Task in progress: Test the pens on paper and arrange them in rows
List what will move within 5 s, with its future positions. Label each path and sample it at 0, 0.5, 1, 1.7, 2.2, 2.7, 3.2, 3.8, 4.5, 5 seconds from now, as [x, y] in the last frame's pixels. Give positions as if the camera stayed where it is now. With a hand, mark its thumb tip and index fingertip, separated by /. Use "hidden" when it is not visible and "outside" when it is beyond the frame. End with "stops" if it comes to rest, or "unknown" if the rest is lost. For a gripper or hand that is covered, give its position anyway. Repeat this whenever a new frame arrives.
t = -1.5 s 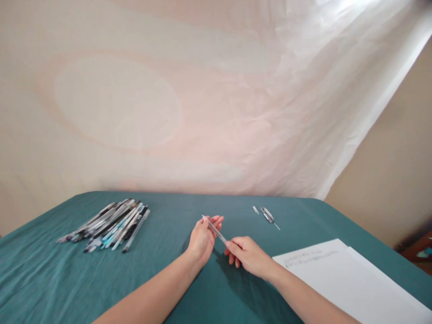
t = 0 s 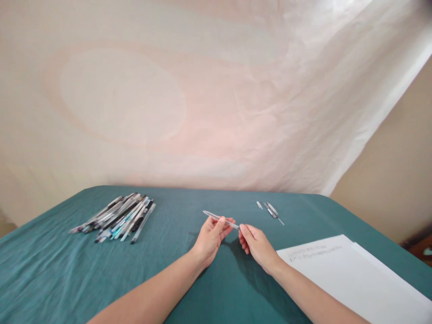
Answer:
clear gray pen barrel: [221, 220] [220, 220] [220, 219] [220, 220] [220, 220] [220, 220] [220, 220] [218, 219] [199, 212] [215, 217]
thin ink refill: hidden hidden hidden hidden hidden hidden hidden hidden [231, 227] [243, 210]
left hand: [225, 219]/[223, 221] [222, 218]/[221, 222] [222, 218]/[220, 222] [222, 219]/[220, 221] [222, 219]/[220, 222] [222, 218]/[220, 223] [223, 218]/[219, 223] [220, 217]/[217, 223] [201, 209]/[203, 213] [216, 214]/[217, 216]
right hand: [243, 225]/[240, 239] [241, 224]/[237, 236] [239, 227]/[237, 234] [240, 225]/[235, 237] [238, 226]/[236, 237] [237, 229]/[236, 237] [237, 230]/[236, 237] [234, 234]/[236, 237] [247, 236]/[248, 241] [256, 223]/[257, 229]

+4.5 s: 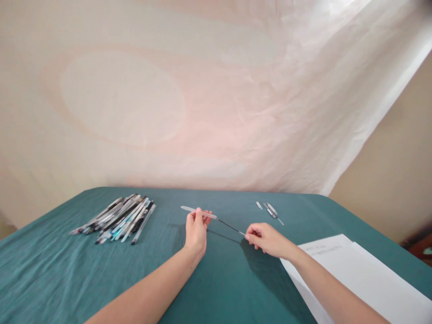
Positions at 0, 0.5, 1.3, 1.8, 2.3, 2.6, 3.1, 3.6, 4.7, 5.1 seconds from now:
clear gray pen barrel: [199, 212] [215, 218] [219, 218] [221, 221] [218, 220] [217, 220] [221, 221] [229, 213] [271, 213] [269, 216]
thin ink refill: [231, 227] [243, 210] [268, 212] hidden hidden hidden hidden [268, 216] hidden hidden
small black pen end plug: hidden hidden hidden [265, 216] [260, 206] [260, 207] stops
left hand: [201, 209]/[202, 214] [216, 214]/[217, 217] [219, 216]/[222, 220] [223, 217]/[224, 221] [223, 217]/[224, 221] [223, 217]/[225, 222] [224, 218]/[227, 221] [229, 222]/[230, 217] [231, 225]/[232, 225] [183, 215]/[183, 215]
right hand: [247, 236]/[248, 241] [255, 223]/[256, 228] [274, 224]/[276, 230] [266, 218]/[266, 221] [261, 206]/[258, 205] [258, 207]/[259, 209] [256, 208]/[256, 211] [238, 225]/[239, 231] [271, 214]/[272, 217] [248, 225]/[248, 229]

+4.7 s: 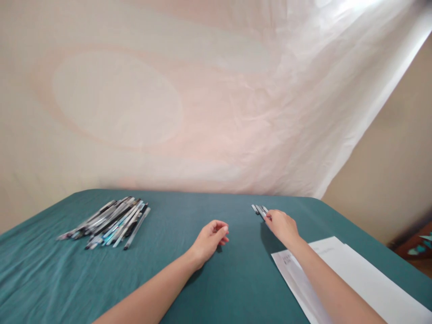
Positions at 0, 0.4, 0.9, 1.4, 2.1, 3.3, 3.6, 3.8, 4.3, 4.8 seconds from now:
clear gray pen barrel: [138, 228] [138, 228] hidden hidden [217, 252] [224, 251] [216, 262] stops
clear pen cap: hidden hidden hidden hidden [229, 226] [234, 237] [239, 228] [247, 216] [246, 204] [248, 205]
left hand: [228, 228]/[229, 229] [180, 219]/[180, 219] [149, 213]/[152, 214] unknown
right hand: [267, 218]/[268, 220] [245, 229]/[245, 232] [241, 233]/[241, 234] [242, 233]/[241, 233] [238, 225]/[236, 234] [234, 230]/[235, 241] [241, 222]/[239, 229] [248, 212]/[246, 214] [244, 203]/[245, 201] [250, 210]/[247, 204]

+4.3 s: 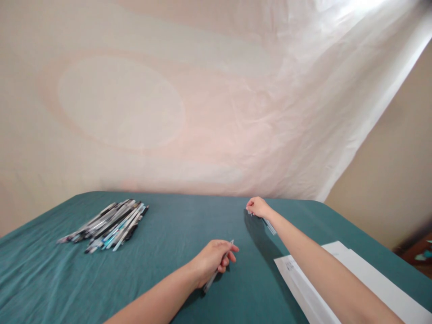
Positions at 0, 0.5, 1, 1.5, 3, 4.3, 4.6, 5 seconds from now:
clear gray pen barrel: [219, 266] [218, 267] [218, 267] [220, 248] [215, 227] stops
left hand: [233, 244]/[237, 252] [234, 243]/[238, 252] [233, 243]/[237, 251] [219, 227]/[224, 226] [218, 227]/[216, 227] stops
right hand: [246, 206]/[246, 204] [252, 214]/[248, 207] [252, 214]/[248, 208] [236, 229]/[236, 236] [236, 235]/[235, 244] stops

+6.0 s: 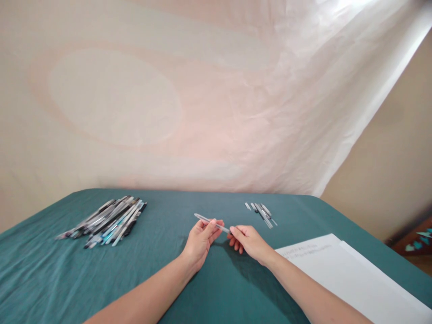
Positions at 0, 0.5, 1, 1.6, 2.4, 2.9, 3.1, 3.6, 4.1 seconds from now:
clear gray pen barrel: [213, 223] [212, 222] [211, 222] [191, 211] [214, 224] [214, 224] [214, 225] [215, 224] [226, 221]
thin ink refill: hidden hidden hidden [229, 220] [257, 215] hidden hidden hidden [259, 220]
left hand: [215, 222]/[213, 224] [216, 221]/[211, 225] [215, 220]/[209, 226] [192, 208]/[192, 214] [216, 220]/[215, 225] [216, 220]/[215, 226] [216, 220]/[215, 226] [218, 221]/[219, 227] [227, 230]/[228, 224]
right hand: [232, 227]/[229, 239] [231, 230]/[230, 239] [229, 237]/[229, 238] [242, 231]/[243, 237] [266, 224]/[266, 227] [255, 216]/[255, 216] [253, 212]/[250, 211] [252, 212]/[251, 214] [233, 235]/[234, 236]

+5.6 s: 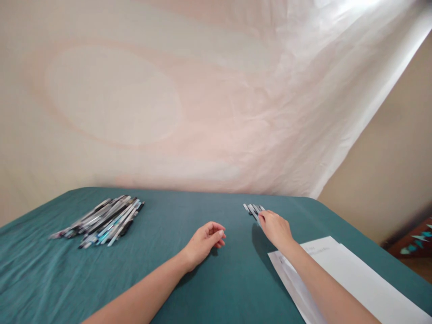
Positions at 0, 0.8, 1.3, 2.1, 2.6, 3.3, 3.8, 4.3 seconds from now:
white pen: hidden hidden hidden [208, 252] [223, 256] stops
translucent white pen cap: hidden hidden hidden [217, 220] [234, 229] [234, 232] [241, 225] [238, 208]
left hand: [223, 232]/[225, 231] [139, 210]/[138, 208] unknown
right hand: [261, 217]/[260, 221] [234, 239]/[229, 241] [234, 240]/[230, 240] [235, 238]/[231, 238] [235, 235]/[236, 239] [237, 226]/[238, 237] [244, 218]/[240, 226] [237, 207]/[240, 208]

